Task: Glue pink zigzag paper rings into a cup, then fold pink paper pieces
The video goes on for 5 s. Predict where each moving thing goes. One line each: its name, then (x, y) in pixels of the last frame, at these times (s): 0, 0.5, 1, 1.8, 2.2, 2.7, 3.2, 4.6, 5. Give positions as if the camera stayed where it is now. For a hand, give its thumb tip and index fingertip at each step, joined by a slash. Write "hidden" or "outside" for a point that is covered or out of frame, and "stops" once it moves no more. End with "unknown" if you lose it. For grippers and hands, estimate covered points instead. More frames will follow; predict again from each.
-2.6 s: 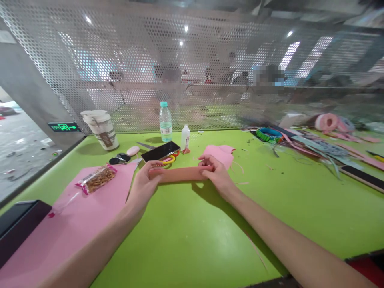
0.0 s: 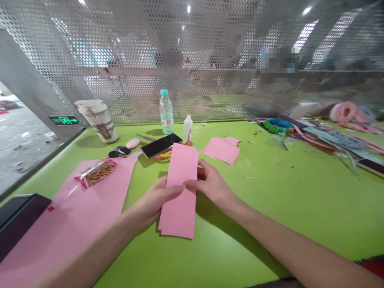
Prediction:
pink paper strip: (181, 190) (196, 174) (196, 190) (173, 208) (184, 178) (183, 184) (184, 182) (184, 182) (183, 180)
pink paper strip: hidden (159, 190) (117, 207) (126, 192) stops
left hand: (189, 187)/(189, 182) (166, 172)/(163, 177) (128, 179)/(121, 170) (182, 184)/(179, 186) (180, 175)/(173, 165) (177, 177)/(174, 167) (176, 174)/(173, 166) (176, 176)/(173, 162) (173, 173)/(171, 162)
right hand: (183, 183)/(187, 167) (199, 166)/(203, 167) (192, 167)/(193, 173) (179, 200)/(183, 184) (190, 170)/(191, 164) (188, 176)/(189, 175) (188, 175)/(190, 174) (188, 176)/(191, 174) (192, 168)/(197, 178)

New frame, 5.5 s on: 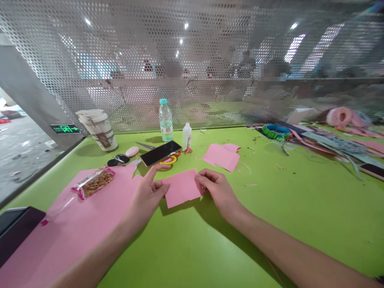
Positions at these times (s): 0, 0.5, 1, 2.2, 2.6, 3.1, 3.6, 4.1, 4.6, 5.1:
pink paper strip: (182, 188) (184, 208) (179, 221) (180, 208) (189, 208) (187, 212) (178, 193) (184, 189) (184, 200) (181, 198)
left hand: (174, 182)/(170, 169) (179, 189)/(183, 188) (180, 188)/(175, 201) (179, 187)/(177, 196) (170, 187)/(170, 193) (185, 194)/(179, 209) (175, 178)/(172, 189) (179, 188)/(180, 180) (184, 190)/(181, 186) (187, 193)/(181, 189)
right hand: (194, 175)/(199, 187) (191, 182)/(193, 190) (188, 194)/(188, 201) (187, 189)/(189, 198) (193, 182)/(197, 192) (192, 186)/(193, 193) (193, 178)/(194, 185) (189, 182)/(187, 183) (194, 185)/(183, 192) (183, 188)/(182, 188)

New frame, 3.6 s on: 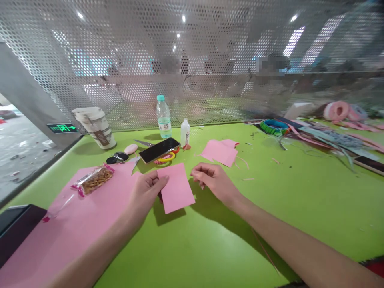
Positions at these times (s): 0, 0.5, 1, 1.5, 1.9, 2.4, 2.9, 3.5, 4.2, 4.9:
pink paper strip: (176, 188) (183, 184) (182, 195) (180, 193) (179, 193) (181, 190) (180, 189) (184, 199) (180, 189) (186, 195)
left hand: (173, 174)/(171, 185) (177, 183)/(178, 175) (182, 185)/(179, 181) (185, 188)/(179, 185) (184, 186)/(180, 183) (181, 182)/(179, 187) (181, 185)/(177, 188) (184, 188)/(180, 198) (178, 181)/(175, 190) (175, 190)/(175, 199)
right hand: (191, 173)/(192, 180) (188, 177)/(185, 178) (192, 180)/(181, 187) (181, 183)/(180, 183) (181, 185)/(180, 183) (182, 183)/(183, 180) (183, 182)/(183, 180) (184, 188)/(183, 191) (196, 170)/(197, 178) (193, 180)/(197, 188)

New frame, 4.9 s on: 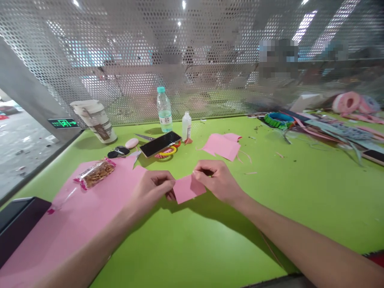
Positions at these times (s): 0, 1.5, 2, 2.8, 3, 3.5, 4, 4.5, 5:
pink paper strip: (188, 189) (179, 178) (177, 174) (185, 187) (183, 184) (186, 184) (187, 189) (188, 192) (193, 201)
left hand: (176, 183)/(177, 192) (174, 170)/(172, 189) (171, 167)/(170, 186) (188, 189)/(183, 178) (178, 177)/(176, 164) (176, 176)/(173, 171) (179, 182)/(177, 175) (166, 177)/(174, 177) (190, 196)/(191, 173)
right hand: (194, 173)/(198, 182) (186, 180)/(192, 187) (185, 178)/(193, 185) (182, 183)/(194, 185) (185, 178)/(195, 180) (189, 173)/(191, 173) (189, 174)/(190, 174) (195, 176)/(194, 177) (192, 179)/(190, 183)

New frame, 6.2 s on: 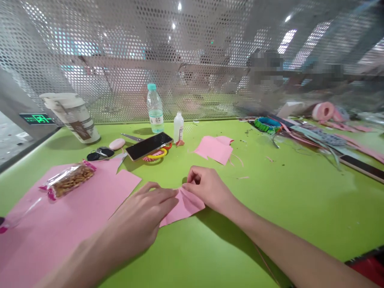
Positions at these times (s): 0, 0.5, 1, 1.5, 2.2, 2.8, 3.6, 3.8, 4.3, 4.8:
pink paper strip: (182, 206) (185, 205) (185, 204) (185, 204) (177, 210) (178, 204) (179, 207) (173, 209) (171, 209) (168, 199)
small pink paper piece: hidden hidden hidden hidden (205, 194) (192, 172) stops
small pink paper piece: hidden hidden hidden hidden hidden hidden hidden (188, 205) (191, 205) (200, 174)
left hand: (163, 209)/(184, 207) (170, 210)/(181, 200) (172, 210)/(181, 199) (176, 213)/(181, 201) (179, 221)/(181, 197) (177, 216)/(175, 205) (173, 220)/(173, 208) (172, 218)/(172, 208) (174, 217)/(175, 209) (165, 192)/(176, 193)
right hand: (184, 185)/(189, 186) (186, 187)/(189, 189) (188, 187)/(190, 190) (188, 194)/(186, 183) (205, 190)/(204, 181) (187, 195)/(185, 190) (186, 193)/(187, 191) (187, 198)/(186, 195) (193, 209)/(191, 202) (201, 166)/(205, 161)

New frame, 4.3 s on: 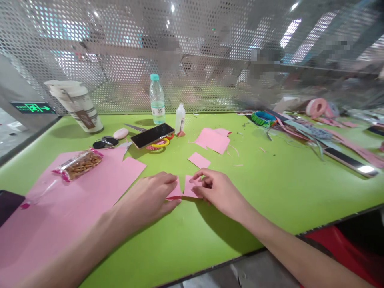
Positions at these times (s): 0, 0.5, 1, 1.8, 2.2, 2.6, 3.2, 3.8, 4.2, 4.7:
pink paper strip: (175, 190) (173, 181) (173, 177) (181, 183) (180, 183) (179, 183) (174, 183) (177, 184) (174, 183) (185, 171)
small pink paper piece: (199, 161) (199, 161) (199, 161) (199, 161) (199, 161) (199, 161) (199, 161) (193, 160) (192, 163) (193, 166)
small pink paper piece: (192, 187) (200, 162) (197, 154) (197, 154) (197, 154) (197, 154) (197, 154) (192, 161) (191, 164) (190, 168)
small pink paper piece: hidden hidden hidden hidden hidden hidden (186, 180) (193, 160) (191, 164) (190, 168)
left hand: (178, 197)/(178, 190) (170, 175)/(180, 176) (160, 171)/(165, 157) (174, 188)/(171, 185) (172, 190)/(168, 187) (174, 189)/(169, 185) (172, 188)/(169, 183) (174, 184)/(179, 168) (173, 184)/(179, 170) (177, 182)/(193, 170)
right hand: (194, 190)/(192, 184) (202, 153)/(205, 150) (179, 172)/(176, 166) (183, 170)/(182, 173) (184, 170)/(181, 174) (182, 170)/(182, 170) (186, 178)/(184, 177) (195, 160)/(198, 156) (197, 166)/(191, 155) (187, 178)/(178, 158)

